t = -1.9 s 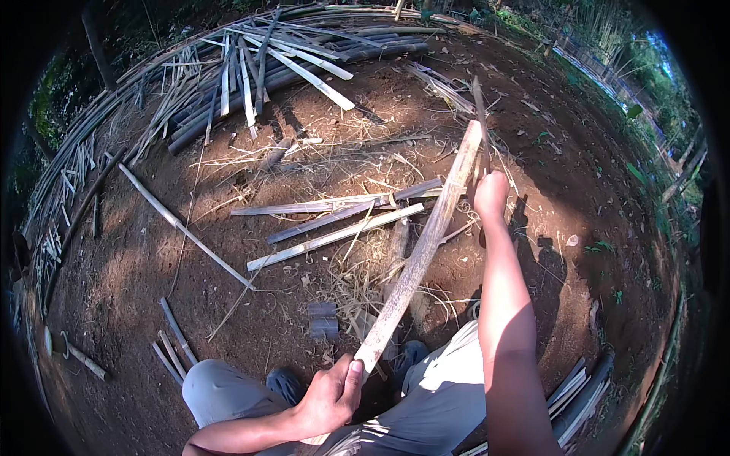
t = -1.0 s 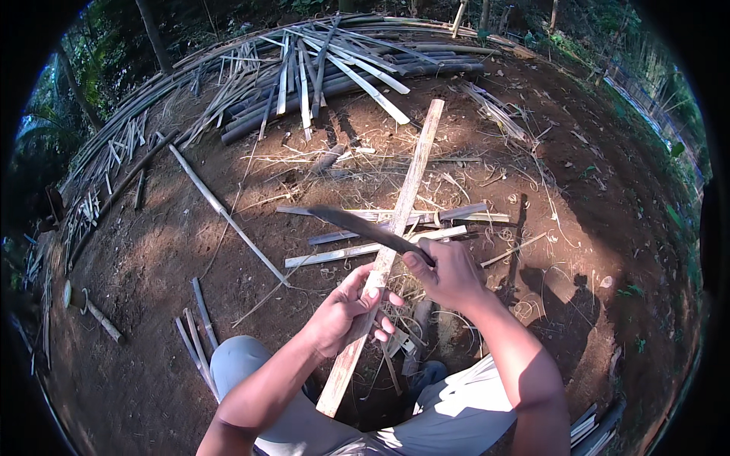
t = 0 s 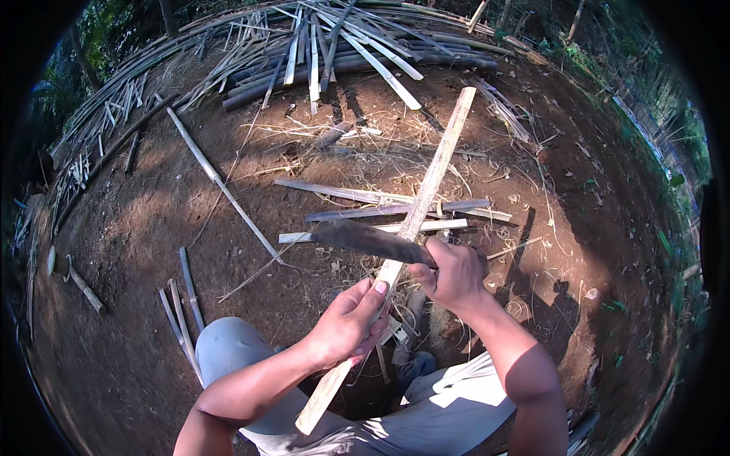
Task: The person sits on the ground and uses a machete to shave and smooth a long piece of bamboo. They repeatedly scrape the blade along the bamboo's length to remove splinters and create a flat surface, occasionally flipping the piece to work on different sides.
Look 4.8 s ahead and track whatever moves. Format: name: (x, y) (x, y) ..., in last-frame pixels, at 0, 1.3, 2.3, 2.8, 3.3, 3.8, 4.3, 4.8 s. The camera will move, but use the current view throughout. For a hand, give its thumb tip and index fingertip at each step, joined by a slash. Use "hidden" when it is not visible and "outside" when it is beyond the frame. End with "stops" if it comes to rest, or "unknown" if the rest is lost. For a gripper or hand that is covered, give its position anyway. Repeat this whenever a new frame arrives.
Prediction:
machete with wooden handle: (401, 250) (550, 216) (363, 288) (424, 211) (361, 300) (447, 201) (443, 204) (498, 188)
flat bamboo strip with speckled tan skin: (396, 262) (439, 290) (371, 275) (386, 280) (379, 262) (389, 288) (385, 285) (402, 310)
left hand: (382, 282)/(387, 304) (397, 357)/(390, 354) (365, 284)/(378, 289) (375, 296)/(375, 313) (380, 308)/(374, 287) (387, 334)/(371, 316) (379, 339)/(366, 323) (378, 373)/(374, 358)
right hand: (400, 269)/(433, 263) (555, 200)/(539, 230) (356, 306)/(393, 290) (422, 224)/(444, 239) (365, 315)/(400, 298) (445, 210)/(466, 219) (442, 218)/(466, 224) (493, 194)/(503, 214)

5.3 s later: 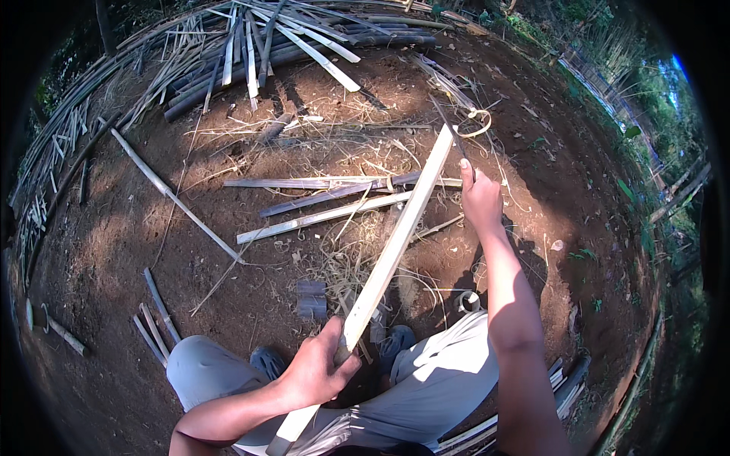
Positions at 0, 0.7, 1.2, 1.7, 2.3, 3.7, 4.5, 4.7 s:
machete with wooden handle: (465, 162) (458, 159) (373, 200) (412, 170) (463, 177) (467, 188) (484, 192) (493, 203)
flat bamboo strip with speckled tan skin: (372, 294) (346, 260) (342, 264) (348, 265) (331, 208) (392, 260) (389, 270) (399, 250)
left hand: (355, 355)/(345, 343) (349, 284)/(350, 290) (333, 285)/(345, 300) (337, 289)/(346, 305) (317, 265)/(322, 281) (367, 327)/(351, 328) (368, 335)/(352, 335) (359, 325)/(346, 329)
right hand: (461, 164)/(469, 184) (459, 164)/(456, 194) (372, 218)/(398, 218) (406, 185)/(425, 197) (454, 160)/(453, 186) (469, 172)/(453, 185) (477, 177)/(472, 183) (488, 189)/(484, 196)

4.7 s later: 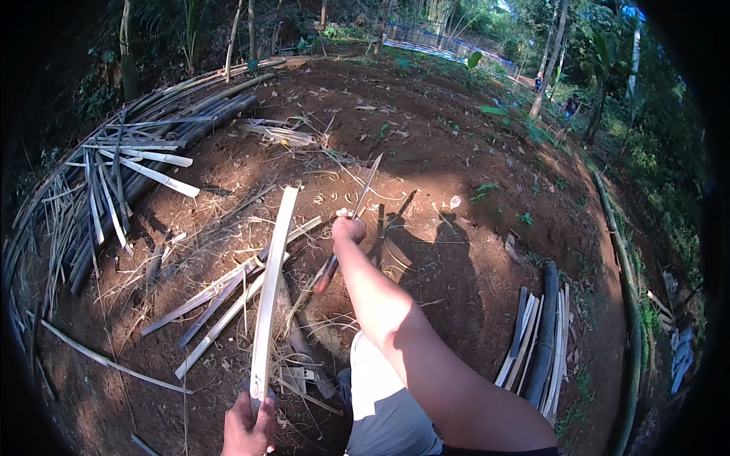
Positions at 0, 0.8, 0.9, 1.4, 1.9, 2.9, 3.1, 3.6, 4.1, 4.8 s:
machete with wooden handle: (354, 219) (231, 333) (231, 343) (225, 306) (258, 254) (220, 343) (221, 293) (232, 235) (233, 292) (222, 321)
flat bamboo strip with speckled tan skin: (263, 325) (142, 349) (151, 354) (195, 340) (207, 323) (187, 319) (196, 325) (206, 358) (201, 355) (173, 367)
left hand: (269, 401)/(265, 407) (162, 357)/(162, 345) (166, 357)/(165, 345) (124, 377)/(118, 371) (180, 380)/(168, 388) (209, 370)/(219, 370) (221, 363)/(231, 369) (255, 381)/(265, 390) (242, 382)/(253, 395) (226, 384)/(230, 388)
right hand: (341, 210)/(342, 218) (204, 353)/(221, 351) (213, 363)/(223, 357) (227, 330)/(229, 327) (259, 262)/(248, 250) (216, 374)/(234, 333) (216, 311)/(247, 289) (230, 249)/(262, 254) (232, 305)/(264, 296) (218, 328)/(245, 305)

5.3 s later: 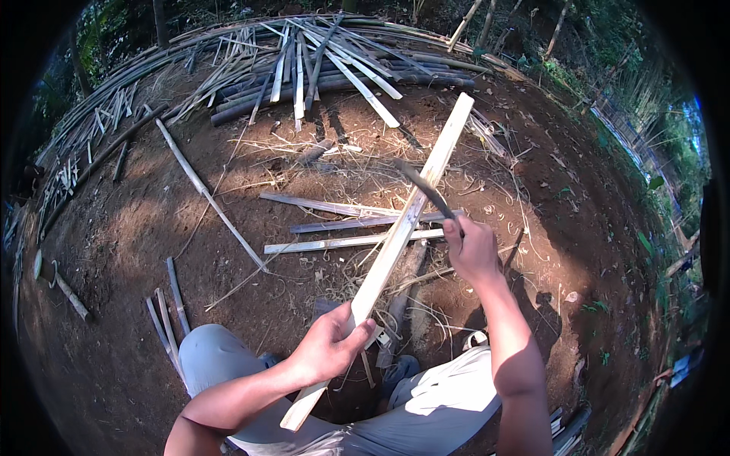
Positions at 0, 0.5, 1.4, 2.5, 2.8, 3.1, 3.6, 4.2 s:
machete with wooden handle: (445, 211) (500, 225) (480, 233) (465, 229) (455, 225) (435, 217) (422, 223) (428, 225)
flat bamboo strip with speckled tan skin: (383, 264) (369, 235) (201, 351) (195, 361) (191, 354) stops
left hand: (374, 322)/(372, 319) (355, 266)/(360, 275) (189, 367)/(199, 367) (205, 394)/(193, 380) outside outside outside unknown
right hand: (435, 228)/(453, 241) (499, 204)/(494, 230) (474, 211)/(480, 238) (460, 213)/(471, 238) (450, 210)/(461, 234) (424, 205)/(438, 228) (414, 208)/(427, 232) (424, 216)/(435, 245)

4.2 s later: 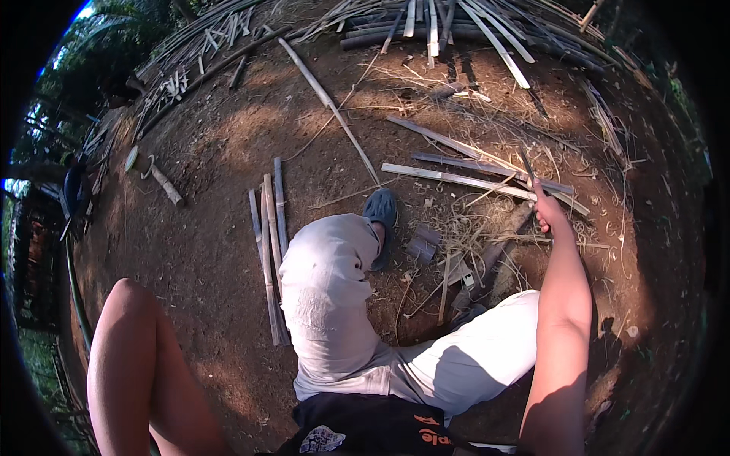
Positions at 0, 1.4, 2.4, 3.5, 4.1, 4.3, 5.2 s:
machete with wooden handle: (536, 188) hidden (612, 258) (492, 241) (472, 291) (444, 291) (448, 242)
bamboo strip with pale gray-green skin: (462, 180) (449, 178) (489, 78) (408, 141) (444, 152) (434, 167) (429, 171)
left hand: outside (436, 181)/(442, 169) (490, 97)/(492, 98) (351, 64)/(383, 81) (442, 80)/(436, 115) (409, 101)/(412, 137) (420, 108)/(424, 142)
right hand: (535, 179)/(537, 210) (508, 301)/(515, 308) (607, 255)/(596, 272) (469, 240)/(475, 243) (460, 282)/(462, 293) (429, 285)/(431, 292) (439, 250)/(430, 248)

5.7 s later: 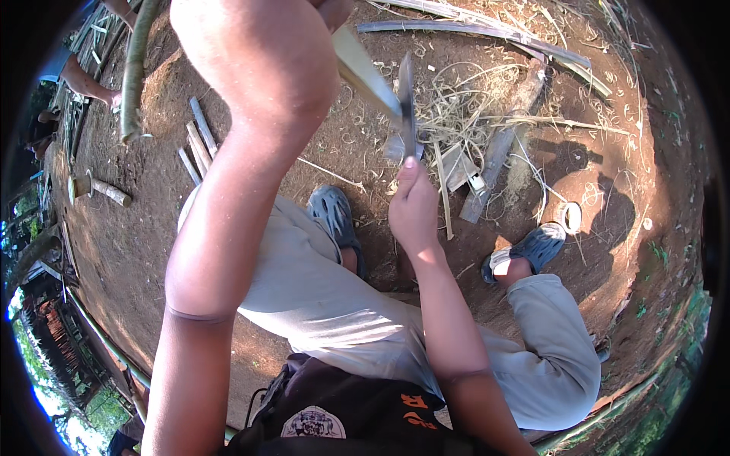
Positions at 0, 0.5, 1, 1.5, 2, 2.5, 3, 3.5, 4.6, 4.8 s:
machete with wooden handle: (408, 154) (441, 186) (449, 163) (416, 162) (428, 163) (423, 157) (406, 163) (416, 163) (449, 148) (414, 175)
bamboo strip with pale gray-green skin: (325, 28) (281, 2) (282, 4) outside (299, 6) (237, 8) (241, 20) (279, 24) outside outside
right hand: (409, 162)/(401, 180) (431, 173)/(425, 176) (430, 180)/(423, 163) (435, 186)/(415, 191) (425, 179)/(415, 191) (417, 176)/(409, 186) (404, 181)/(400, 172) (409, 188)/(408, 197) (428, 176)/(424, 161) (412, 186)/(409, 187)

